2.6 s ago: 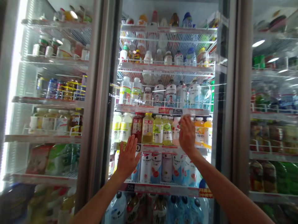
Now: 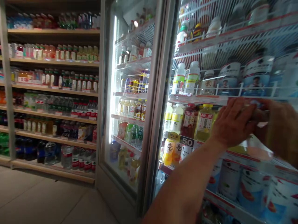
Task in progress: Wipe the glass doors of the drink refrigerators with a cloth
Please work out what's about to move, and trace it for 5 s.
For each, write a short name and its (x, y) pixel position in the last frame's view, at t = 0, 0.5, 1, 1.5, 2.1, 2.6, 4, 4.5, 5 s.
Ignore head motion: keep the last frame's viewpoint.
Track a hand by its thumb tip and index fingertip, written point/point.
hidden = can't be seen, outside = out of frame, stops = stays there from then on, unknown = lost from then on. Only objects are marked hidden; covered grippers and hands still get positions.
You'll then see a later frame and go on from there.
small beige cloth: (258, 112) (205, 75) (234, 61) (267, 73) (187, 73) (174, 89) (248, 64) outside outside
left hand: (252, 123)/(250, 107) (222, 88)/(225, 71) (241, 80)/(247, 62) (251, 91)/(266, 69) (196, 88)/(194, 75) (188, 101)/(184, 88) (255, 87)/(266, 67) outside outside
right hand: (245, 112)/(258, 102) outside outside outside outside outside outside outside outside

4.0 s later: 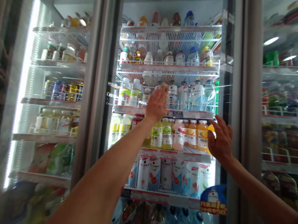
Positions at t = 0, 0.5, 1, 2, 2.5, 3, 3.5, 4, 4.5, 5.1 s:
small beige cloth: (162, 90) (205, 107) (208, 170) (161, 183) (114, 139) (135, 169) (111, 124) (146, 128) (133, 109) (164, 121)
left hand: (167, 105)/(170, 93) (198, 120)/(209, 110) (198, 169)/(214, 166) (150, 177)/(161, 175) (124, 159)/(127, 149) (129, 172)/(134, 162) (123, 138)/(122, 127) (139, 135)/(143, 124) (145, 124)/(144, 112) (160, 131)/(165, 119)
right hand: (208, 131)/(209, 120) (231, 135)/(231, 123) (225, 146)/(223, 133) (178, 159)/(174, 148) (166, 162)/(161, 151) (165, 161)/(159, 151) (177, 146)/(174, 135) (182, 146)/(180, 134) (189, 144)/(189, 132) (196, 143)/(196, 131)

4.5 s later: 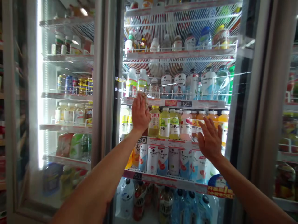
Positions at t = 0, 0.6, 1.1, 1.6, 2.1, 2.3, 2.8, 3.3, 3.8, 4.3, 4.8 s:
small beige cloth: (142, 99) (172, 111) (190, 101) (223, 119) (223, 128) (218, 149) (195, 142) (171, 169) (122, 139) (135, 130) (123, 101)
left hand: (153, 115)/(153, 102) (168, 121)/(174, 109) (189, 117)/(196, 105) (211, 125)/(227, 118) (210, 142)/(227, 137) (205, 154)/(222, 152) (186, 159)/(199, 155) (161, 167)/(172, 165) (128, 153)/(129, 144) (134, 136)/(135, 125) (138, 112)/(134, 100)
right hand: (198, 133)/(199, 121) (205, 133)/(206, 120) (222, 135)/(223, 122) (242, 138)/(244, 124) (243, 139)/(244, 125) (235, 139)/(236, 125) (213, 140)/(212, 127) (189, 143)/(187, 131) (181, 143)/(179, 132) (176, 138)/(172, 127) (186, 130)/(184, 118)

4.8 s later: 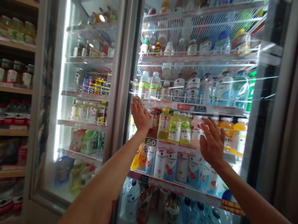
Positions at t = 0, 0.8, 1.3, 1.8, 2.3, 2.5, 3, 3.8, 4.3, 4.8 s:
small beige cloth: (137, 102) (190, 95) (204, 95) (210, 93) (216, 80) (187, 77) (168, 79) (241, 97) (249, 113) (239, 122)
left hand: (151, 113)/(148, 101) (189, 108)/(189, 94) (160, 112)/(155, 99) (160, 113)/(155, 100) (146, 107)/(142, 96) (144, 106)/(140, 97) (140, 111)/(136, 101) (162, 121)/(160, 108) (164, 132)/(161, 117) (162, 140)/(158, 125)
right hand: (200, 135)/(200, 123) (208, 121)/(210, 105) (199, 106)/(202, 95) (203, 104)/(204, 93) (202, 90)/(203, 82) (182, 89)/(182, 81) (166, 90)/(162, 82) (222, 106)/(219, 99) (221, 119)/(222, 109) (215, 129)/(218, 118)

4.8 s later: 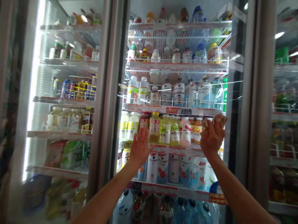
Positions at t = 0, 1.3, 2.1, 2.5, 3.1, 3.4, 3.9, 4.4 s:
small beige cloth: (217, 122) (188, 145) (171, 160) (173, 153) (169, 146) (188, 144) (221, 142) (213, 128)
left hand: (153, 144)/(148, 129) (149, 163)/(146, 149) (143, 169)/(140, 156) (133, 173)/(127, 158) (122, 171)/(122, 156) (132, 159)/(128, 146) (147, 148)/(143, 134) (145, 144)/(138, 129)
right hand: (198, 129)/(200, 119) (184, 158)/(183, 149) (171, 173)/(167, 164) (168, 166)/(167, 156) (160, 160)/(157, 150) (179, 155)/(179, 144) (202, 146)/(209, 136) (195, 137)/(200, 126)

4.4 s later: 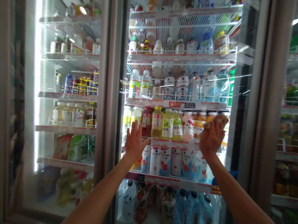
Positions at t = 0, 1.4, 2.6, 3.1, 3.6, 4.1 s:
small beige cloth: (218, 122) (229, 95) (154, 79) (177, 82) (180, 98) (184, 113)
left hand: (148, 137)/(141, 123) (148, 116)/(140, 102) (144, 111)/(135, 98) (144, 120)/(137, 106) (147, 127)/(140, 112) (159, 142)/(155, 126)
right hand: (198, 131)/(205, 120) (211, 101)/(214, 92) (153, 91)/(151, 82) (170, 95)/(169, 86) (173, 110)/(172, 99) (178, 126)/(179, 115)

